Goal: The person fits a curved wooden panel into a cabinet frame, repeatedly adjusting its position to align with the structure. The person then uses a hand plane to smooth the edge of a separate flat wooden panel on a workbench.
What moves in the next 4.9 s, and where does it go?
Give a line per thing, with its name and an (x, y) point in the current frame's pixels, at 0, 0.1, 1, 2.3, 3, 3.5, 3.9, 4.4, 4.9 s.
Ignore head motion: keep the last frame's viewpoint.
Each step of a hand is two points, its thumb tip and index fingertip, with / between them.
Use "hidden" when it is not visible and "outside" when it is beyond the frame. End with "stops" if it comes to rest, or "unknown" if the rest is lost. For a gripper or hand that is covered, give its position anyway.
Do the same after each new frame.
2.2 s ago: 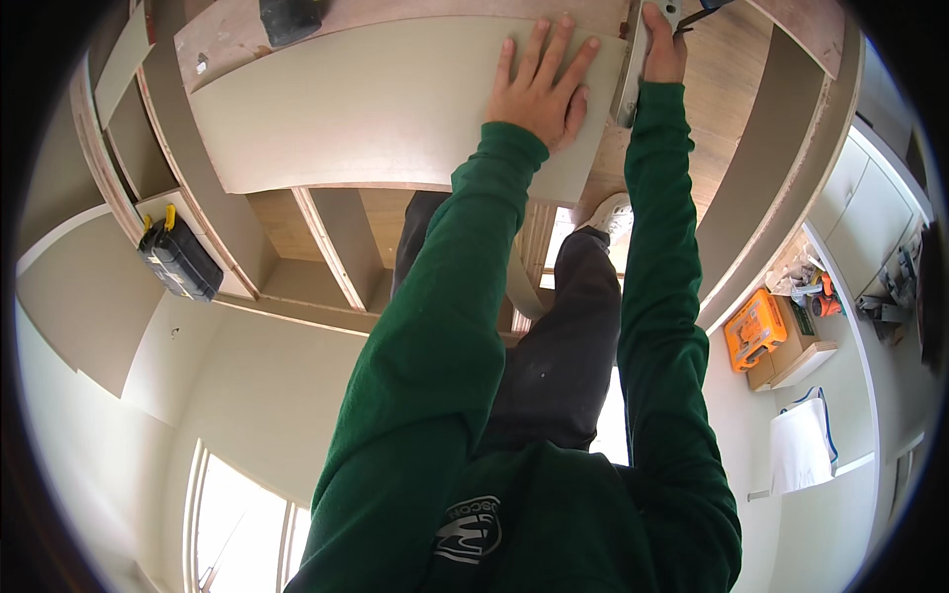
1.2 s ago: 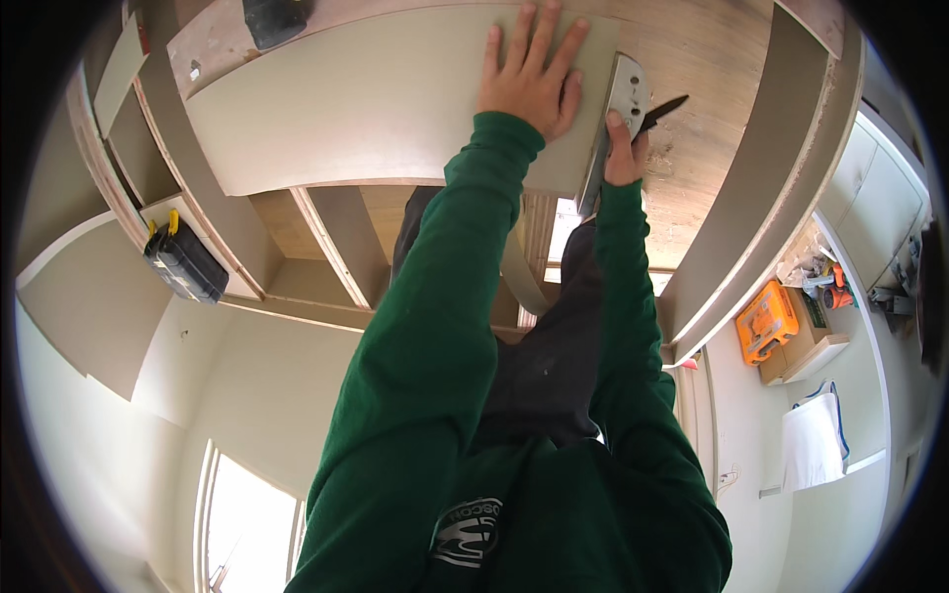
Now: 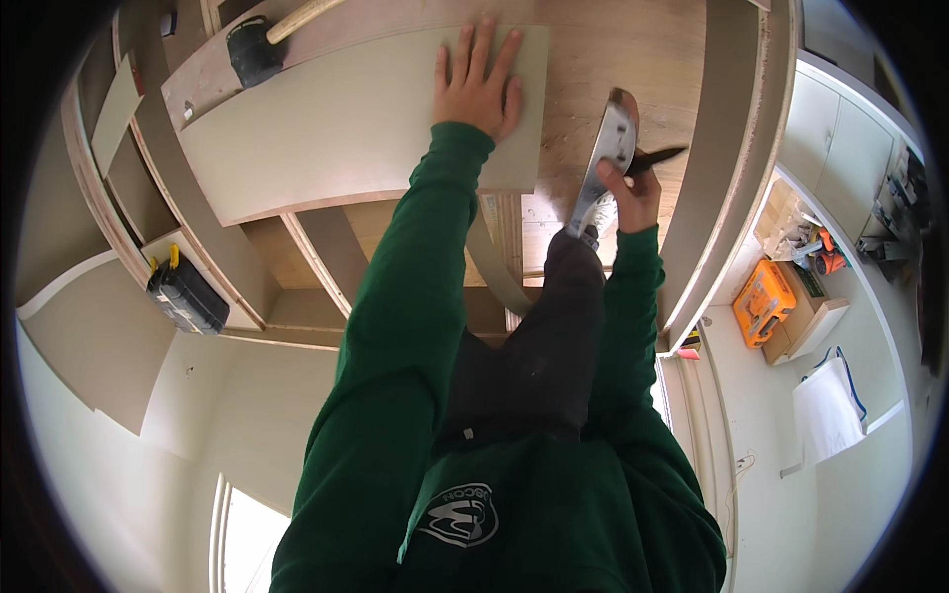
metal-sided hand plane: (611, 148) (621, 161) (618, 151) (558, 148) (582, 68) (580, 100) (575, 103) (578, 69) (577, 85)
right hand: (598, 169)/(611, 146) (595, 189)/(616, 162) (610, 186)/(627, 148) (558, 163)/(569, 115) (593, 77)/(574, 49) (580, 119)/(581, 75) (580, 113)/(580, 71) (582, 90)/(579, 53) (584, 87)/(581, 49)

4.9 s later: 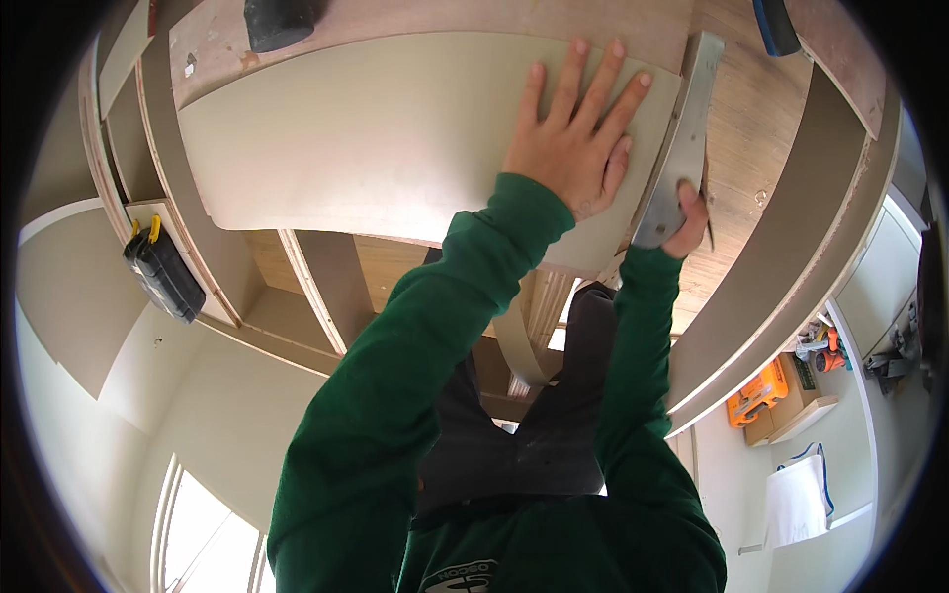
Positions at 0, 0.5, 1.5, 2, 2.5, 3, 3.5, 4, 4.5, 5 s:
metal-sided hand plane: (679, 163) (668, 185) (695, 127) (681, 166) (692, 141) (694, 129) (684, 147) (687, 133) (687, 118) (701, 176)
right hand: (693, 173)/(689, 118) (673, 209)/(680, 146) (706, 156)/(692, 107) (699, 173)/(684, 126) (706, 174)/(684, 145) (707, 153)/(690, 124) (702, 156)/(693, 106) (698, 151)/(688, 103) (698, 141)/(690, 92) (740, 190)/(705, 140)

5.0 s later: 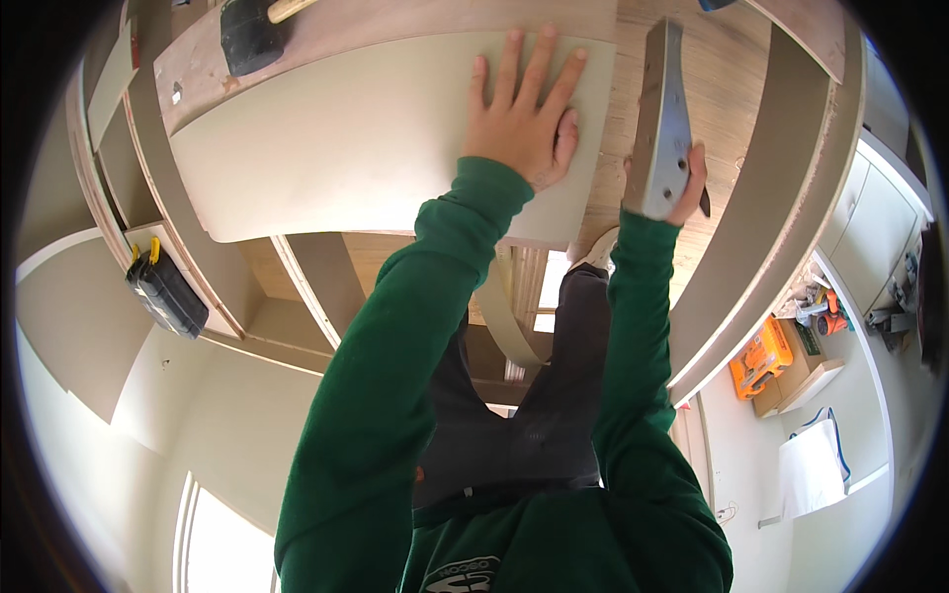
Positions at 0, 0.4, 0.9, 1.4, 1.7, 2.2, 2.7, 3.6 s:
metal-sided hand plane: (663, 141) (650, 250) (670, 252) (648, 78) (642, 41) (645, 36) (636, 116) (601, 117)
left hand: (569, 116)/(582, 56) (557, 110)/(572, 52) (557, 109)/(572, 50) (563, 126)/(577, 69) (566, 130)/(585, 75) (569, 130)/(588, 75) (550, 129)/(563, 69) (555, 122)/(572, 66)
right hand: (703, 149)/(663, 107) (677, 235)/(651, 222) (723, 242)/(665, 214) (663, 62)/(636, 66) (644, 27)/(641, 43) (640, 20)/(655, 40) (614, 107)/(607, 105) (586, 116)/(611, 117)

